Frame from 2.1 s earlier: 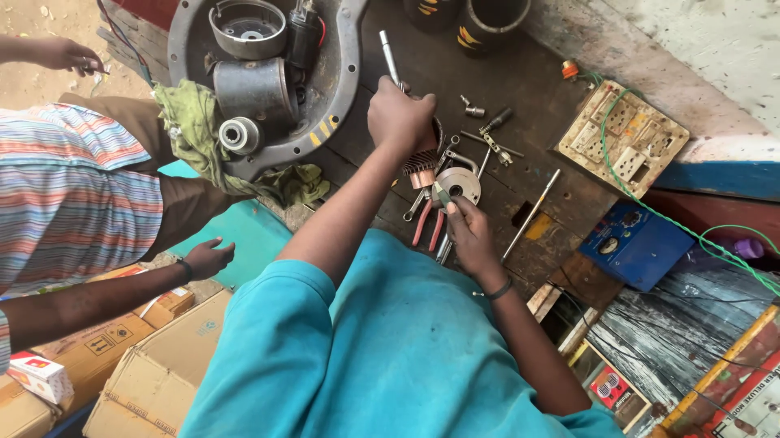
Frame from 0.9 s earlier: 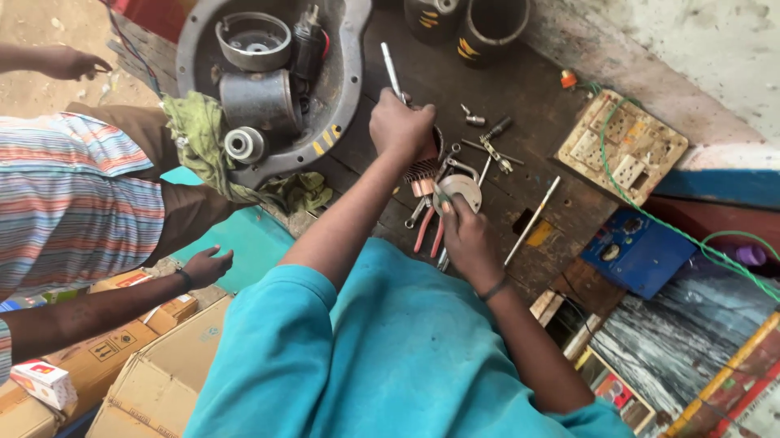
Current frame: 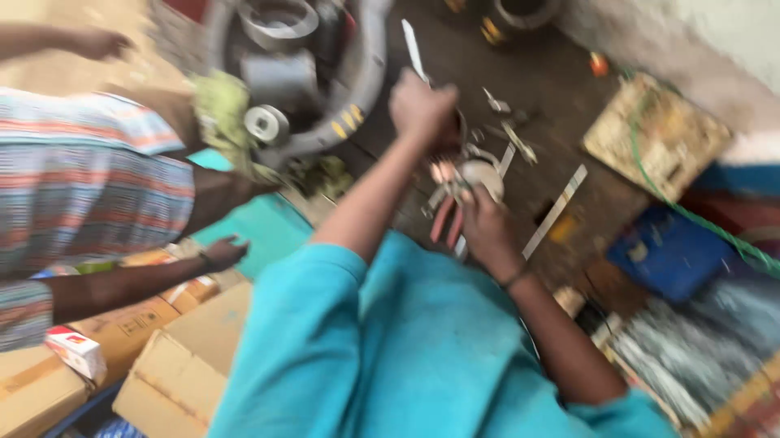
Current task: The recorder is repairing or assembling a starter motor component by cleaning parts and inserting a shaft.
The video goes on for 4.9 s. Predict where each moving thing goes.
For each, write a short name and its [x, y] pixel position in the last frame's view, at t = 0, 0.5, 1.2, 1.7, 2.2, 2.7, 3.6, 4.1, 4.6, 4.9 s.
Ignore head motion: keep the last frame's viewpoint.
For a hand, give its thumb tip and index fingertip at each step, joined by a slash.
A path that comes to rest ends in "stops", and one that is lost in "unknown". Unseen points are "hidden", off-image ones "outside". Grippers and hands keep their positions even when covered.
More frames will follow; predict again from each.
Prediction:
red starter armature with steel shaft: [439, 128] [426, 131] [426, 126] [427, 127] [427, 126] [427, 123] [415, 115] [413, 114] [414, 115] [418, 122]
green-handled scraping blade: [461, 183] [481, 193] [455, 188] [453, 176] [454, 174] [455, 182] [445, 164] [454, 184] [448, 174] [444, 170]
left hand: [437, 87]/[410, 82] [438, 88]/[409, 85] [436, 85]/[410, 80] [437, 84]/[412, 79] [435, 85]/[411, 80] [439, 83]/[412, 79] [415, 77]/[410, 71] [414, 79]/[408, 70] [416, 74]/[408, 68] [424, 82]/[408, 81]
right hand: [464, 194]/[461, 190] [489, 200]/[480, 200] [459, 196]/[456, 174] [458, 185]/[456, 161] [457, 186]/[455, 162] [458, 196]/[458, 187] [440, 172]/[436, 170] [457, 194]/[452, 196] [450, 183]/[452, 171] [447, 177]/[448, 170]

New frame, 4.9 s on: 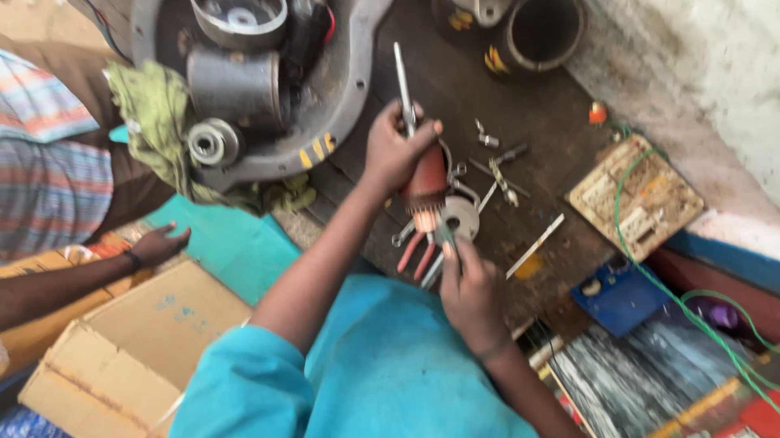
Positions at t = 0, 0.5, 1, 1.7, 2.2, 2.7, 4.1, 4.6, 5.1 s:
red starter armature with steel shaft: [423, 168] [423, 168] [420, 152] [427, 167] [423, 159] [425, 160] [423, 161] stops
green-handled scraping blade: [446, 237] [442, 255] [483, 287] [457, 230] [466, 233] [456, 234] [429, 242] [424, 237] [447, 266]
left hand: [438, 125]/[420, 117] [437, 125]/[420, 118] [437, 111]/[419, 104] [440, 114]/[425, 104] [420, 115]/[422, 99] [441, 126]/[431, 103] [443, 128]/[425, 106] [443, 135]/[423, 115] [439, 125]/[419, 108]
right hand: [448, 249]/[450, 236] [443, 270]/[447, 256] [483, 294]/[478, 291] [438, 235]/[431, 235] [433, 223]/[431, 217] [430, 224]/[429, 219] [424, 244]/[428, 234] [421, 253]/[426, 245] [439, 271]/[446, 261]

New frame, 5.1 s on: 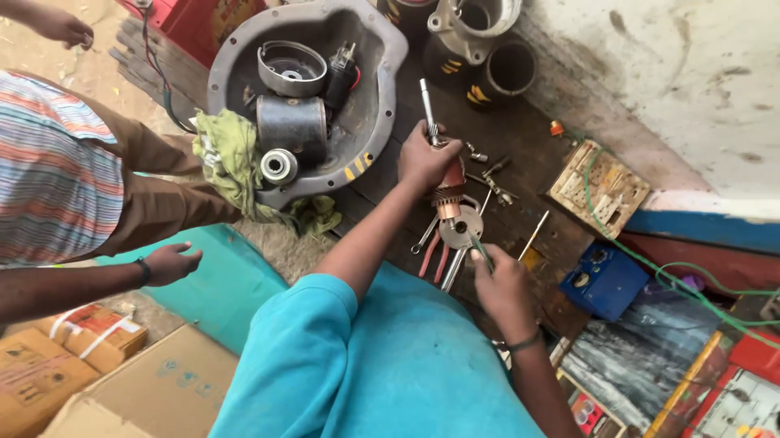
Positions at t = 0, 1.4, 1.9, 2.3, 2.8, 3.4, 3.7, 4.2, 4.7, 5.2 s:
green-handled scraping blade: [480, 251] [465, 240] [462, 233] [462, 236] [480, 237] [466, 231] stops
right hand: [475, 254]/[478, 248] [465, 244]/[467, 214] [463, 238]/[462, 209] [463, 239]/[463, 209] [476, 240]/[477, 222] [469, 234]/[467, 230] [467, 235]/[467, 227] [468, 237]/[467, 210] [466, 234]/[469, 204] [469, 242]/[469, 212]

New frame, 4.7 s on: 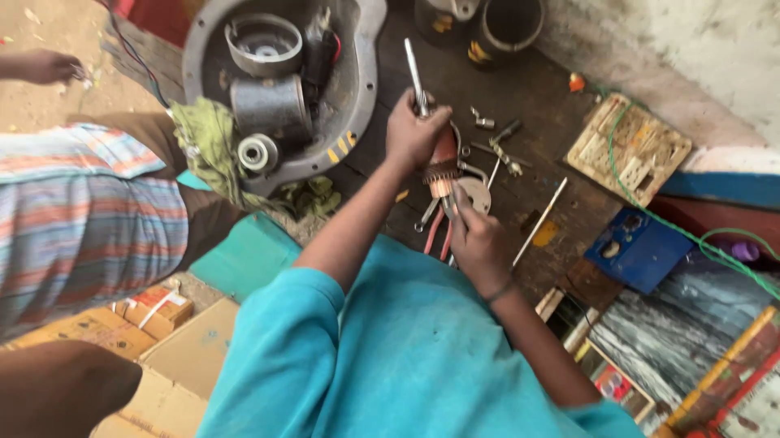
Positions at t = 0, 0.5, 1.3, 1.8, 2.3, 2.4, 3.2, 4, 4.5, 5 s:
green-handled scraping blade: [453, 207] [453, 209] [459, 219] [510, 259] [629, 329] [643, 333] [651, 365] [661, 378] [505, 250] [472, 212]
right hand: [454, 212]/[454, 179] [457, 219]/[454, 187] [460, 233]/[466, 199] [509, 269]/[497, 254] [621, 368]/[601, 361] [628, 378]/[608, 371] [644, 412]/[624, 405] [639, 418]/[622, 408] [494, 250]/[489, 254] [481, 216]/[467, 231]

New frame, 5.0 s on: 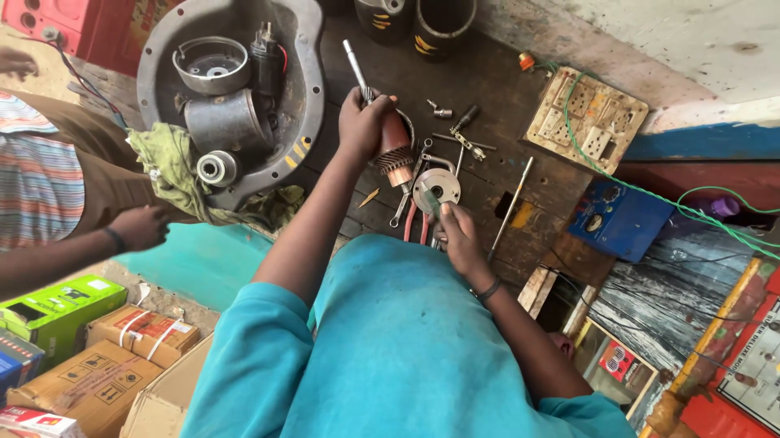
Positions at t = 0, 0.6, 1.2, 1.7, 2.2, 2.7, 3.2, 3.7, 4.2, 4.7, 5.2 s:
green-handled scraping blade: [434, 204] [424, 195] [421, 186] [421, 197] [451, 208] [417, 203] [424, 188] [407, 203] [405, 204] stops
right hand: [442, 207]/[433, 223] [433, 202]/[427, 218] [423, 198]/[428, 202] [425, 205]/[427, 205] [448, 213]/[450, 227] [411, 188]/[395, 195] [415, 190]/[410, 200] [413, 208]/[414, 228] [407, 210]/[411, 220] stops

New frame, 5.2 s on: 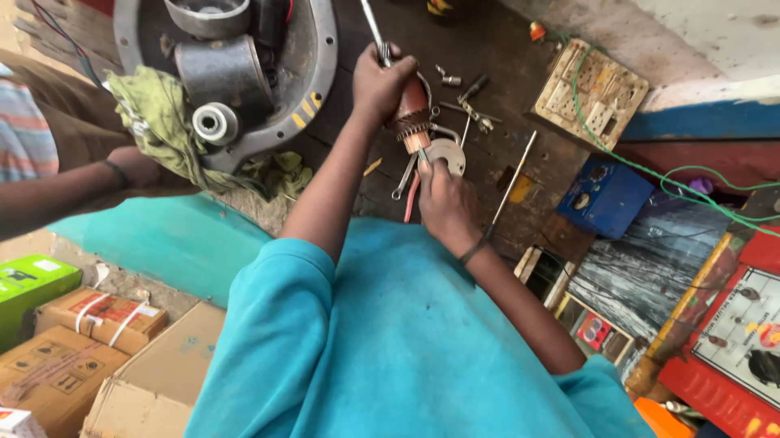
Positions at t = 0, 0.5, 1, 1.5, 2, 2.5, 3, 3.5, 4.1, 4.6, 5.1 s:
right hand: [425, 169]/[430, 179] [428, 166]/[432, 172] [434, 171]/[440, 181] [442, 166]/[439, 189] [434, 166]/[433, 180] [433, 167]/[430, 176] [431, 150]/[431, 174] [445, 164]/[445, 194] [447, 154]/[442, 185] [446, 152]/[443, 184] [441, 149]/[438, 171]

